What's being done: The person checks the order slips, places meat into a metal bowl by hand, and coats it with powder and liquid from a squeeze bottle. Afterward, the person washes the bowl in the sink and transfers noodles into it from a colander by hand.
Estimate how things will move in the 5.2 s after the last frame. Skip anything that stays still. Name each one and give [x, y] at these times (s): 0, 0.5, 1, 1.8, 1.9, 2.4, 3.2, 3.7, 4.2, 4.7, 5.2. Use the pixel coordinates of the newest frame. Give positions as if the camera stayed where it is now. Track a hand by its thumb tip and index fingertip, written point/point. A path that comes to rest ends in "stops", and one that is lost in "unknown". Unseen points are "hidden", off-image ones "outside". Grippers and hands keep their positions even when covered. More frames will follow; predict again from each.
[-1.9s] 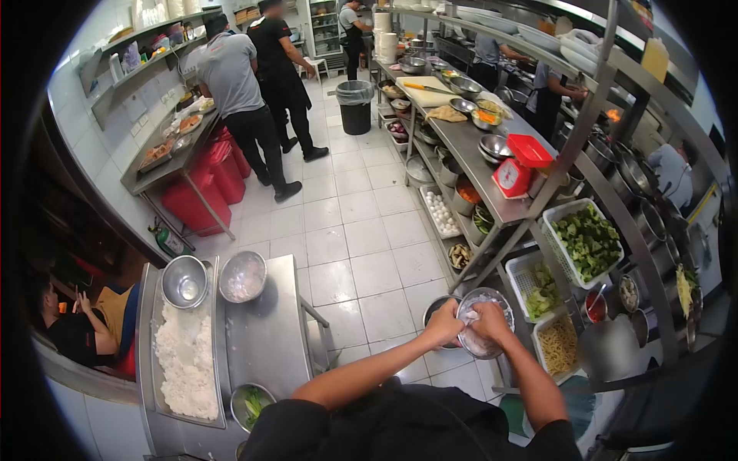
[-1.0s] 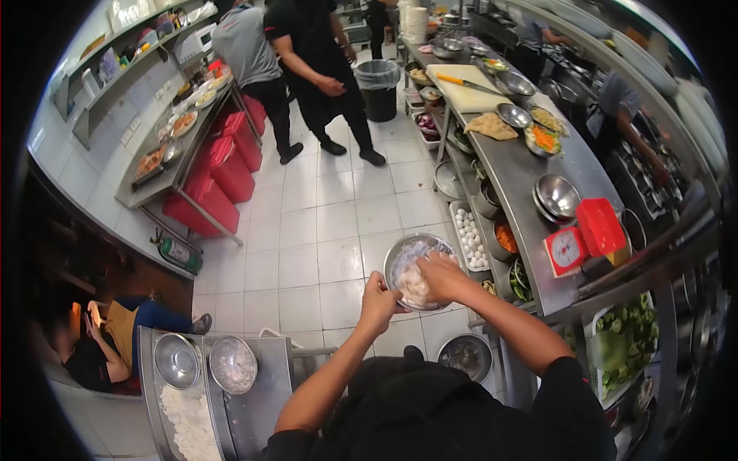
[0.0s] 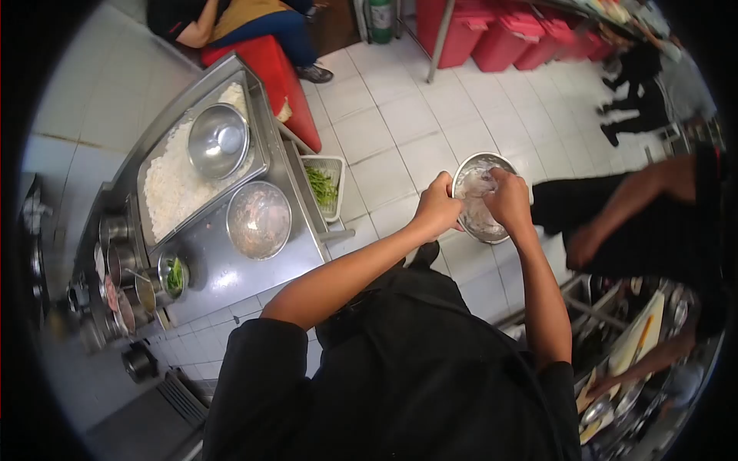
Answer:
steel bowl of coated raw meat: [487, 198] [478, 106] [531, 59] [656, 199] [660, 208] [672, 266] [671, 327] [662, 345] [660, 344] [659, 343] [666, 343]
left hand: [460, 208]/[454, 197] [461, 112]/[450, 103] [519, 63]/[512, 57] [650, 179]/[652, 174] [655, 189]/[657, 185] [672, 247]/[675, 248] [676, 309]/[679, 309] [668, 330]/[669, 332] stops
right hand: [490, 194]/[491, 179] [474, 103]/[468, 84] [533, 82]/[533, 63] [646, 191]/[649, 192] [651, 206]/[654, 208] [667, 262]/[669, 266] [666, 325]/[668, 332] [665, 343]/[665, 350] [653, 341]/[654, 352] stops

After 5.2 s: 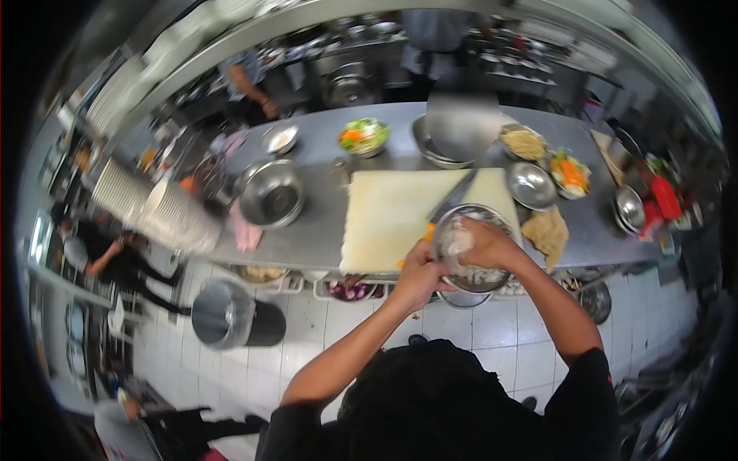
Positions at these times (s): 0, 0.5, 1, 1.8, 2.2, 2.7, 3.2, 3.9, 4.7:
steel bowl of coated raw meat: [475, 248] [444, 240] [366, 209] [278, 176] [288, 169] [325, 188] [402, 212] [464, 256] [463, 252]
left hand: [448, 265]/[440, 255] [425, 257]/[413, 250] [353, 232]/[341, 230] [278, 195]/[275, 190] [273, 190]/[274, 181] [296, 203]/[292, 194] [363, 217]/[361, 214] [525, 107]/[513, 90] [514, 106]/[499, 90]
right hand: [463, 254]/[462, 230] [456, 250]/[448, 224] [387, 193]/[376, 177] [305, 173]/[301, 157] [289, 160]/[289, 145] [341, 166]/[346, 152] [443, 215]/[445, 210] [497, 260]/[496, 254] [496, 255]/[496, 251]

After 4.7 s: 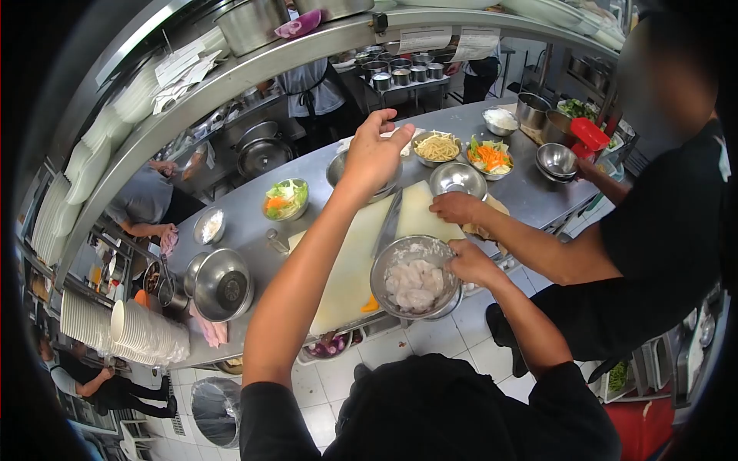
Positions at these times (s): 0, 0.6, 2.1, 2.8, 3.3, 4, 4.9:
steel bowl of coated raw meat: [415, 277] [396, 262] [307, 251] [227, 218] [230, 231] stops
left hand: [411, 128]/[394, 116] [379, 157]/[368, 141] [215, 360]/[219, 352] [164, 328]/[167, 324] [164, 346]/[167, 342] [181, 347]/[183, 342] [247, 440]/[261, 434]
right hand: [447, 266]/[446, 261] [432, 247]/[431, 246] [343, 235]/[340, 231] [249, 217]/[249, 217] [245, 224]/[254, 226] [220, 232]/[224, 234] [314, 272]/[321, 275]

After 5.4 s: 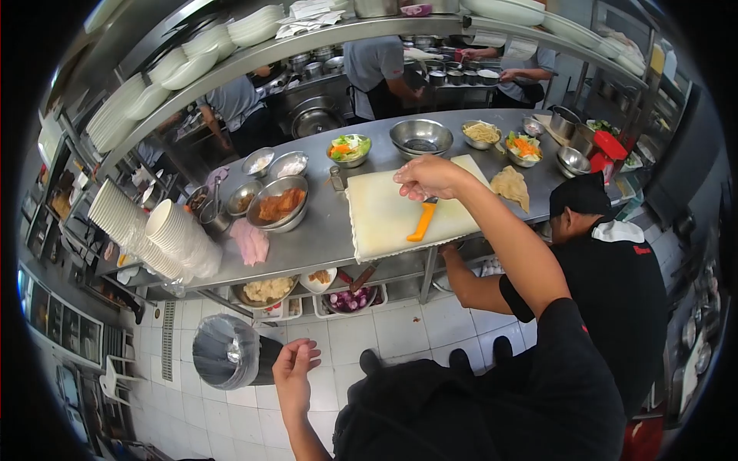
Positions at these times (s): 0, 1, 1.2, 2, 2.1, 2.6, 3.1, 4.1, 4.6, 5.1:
left hand: [303, 346]/[308, 342] [280, 272]/[292, 268] [386, 143]/[384, 137] [490, 63]/[483, 51] [481, 73]/[482, 62] [342, 215]/[357, 227] [328, 382]/[339, 384] [660, 383]/[655, 379] [656, 255]/[648, 263] [609, 192]/[600, 193]
right hand: [397, 178]/[399, 184] [420, 163]/[417, 165] [416, 211]/[413, 214] [457, 253]/[451, 251] [447, 249]/[441, 247] [407, 288]/[404, 287] [392, 394]/[391, 390] [609, 450]/[605, 449] [653, 393]/[650, 392] [674, 324]/[670, 324]

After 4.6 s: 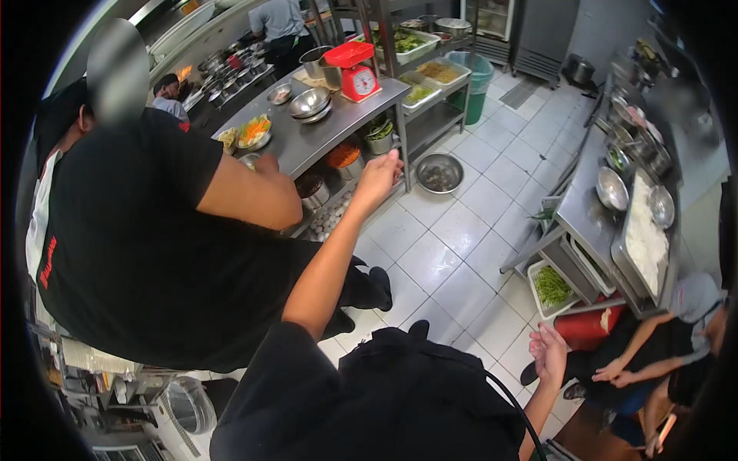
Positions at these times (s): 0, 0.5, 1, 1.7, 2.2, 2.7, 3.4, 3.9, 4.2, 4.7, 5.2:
small steel bowl: [309, 103] [309, 103] [309, 103] [320, 89] [316, 90] [398, 48] [500, 59] [579, 38] [607, 52] [629, 80] [638, 100]
left hand: [395, 150]/[400, 165] [343, 110]/[335, 119] [301, 110]/[293, 125] [295, 101]/[291, 107] [307, 107]/[302, 114] [397, 68]/[394, 70] [493, 62]/[493, 64] [572, 36]/[571, 35] [600, 47]/[599, 46] [623, 75]/[622, 74] [638, 101]/[640, 104]
right hand: [543, 327]/[539, 324] [556, 204]/[551, 205] [521, 113]/[518, 118] [509, 90]/[508, 95] [508, 61]/[507, 65] [529, 59]/[526, 62] [590, 55]/[590, 57] [634, 78]/[638, 87] [649, 98]/[653, 106] [642, 96]/[642, 97] [643, 92]/[643, 93]

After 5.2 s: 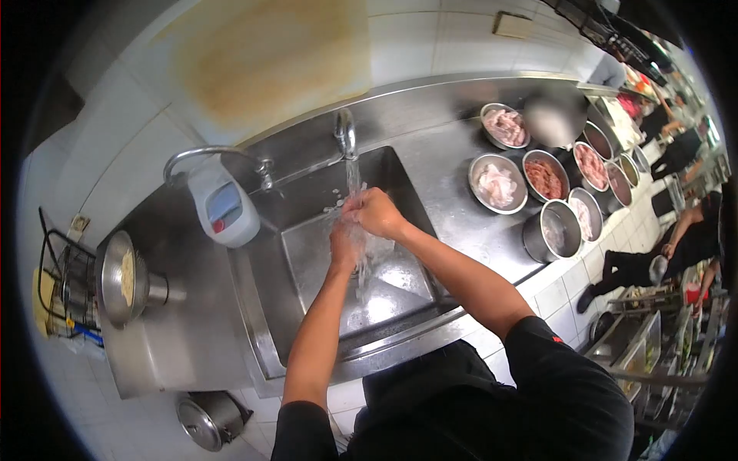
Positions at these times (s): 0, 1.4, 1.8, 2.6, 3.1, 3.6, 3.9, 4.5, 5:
small steel bowl: [369, 230] [349, 250] [297, 307] [164, 412] [144, 395] [122, 373] [118, 362] [125, 362] [126, 367]
handful of thick noodles: hidden hidden hidden hidden [132, 282] [118, 264] [79, 278] [126, 366] [127, 368]
chrome tap handle: hidden [330, 159] [350, 171] [196, 267] hidden hidden hidden hidden hidden
left hand: [357, 232]/[352, 224] [345, 274]/[338, 263] [292, 329]/[287, 323] [177, 430]/[175, 427] [153, 415]/[153, 415] [128, 393]/[128, 392] [124, 379]/[126, 379] [132, 380]/[133, 379] [133, 387]/[133, 385]
right hand: [351, 215]/[347, 214] [334, 165]/[334, 145] [352, 177]/[358, 163] [132, 308]/[129, 269] [138, 298]/[128, 279] [112, 261]/[113, 258] [75, 277]/[78, 274] [118, 355]/[113, 348] [106, 315]/[104, 306]

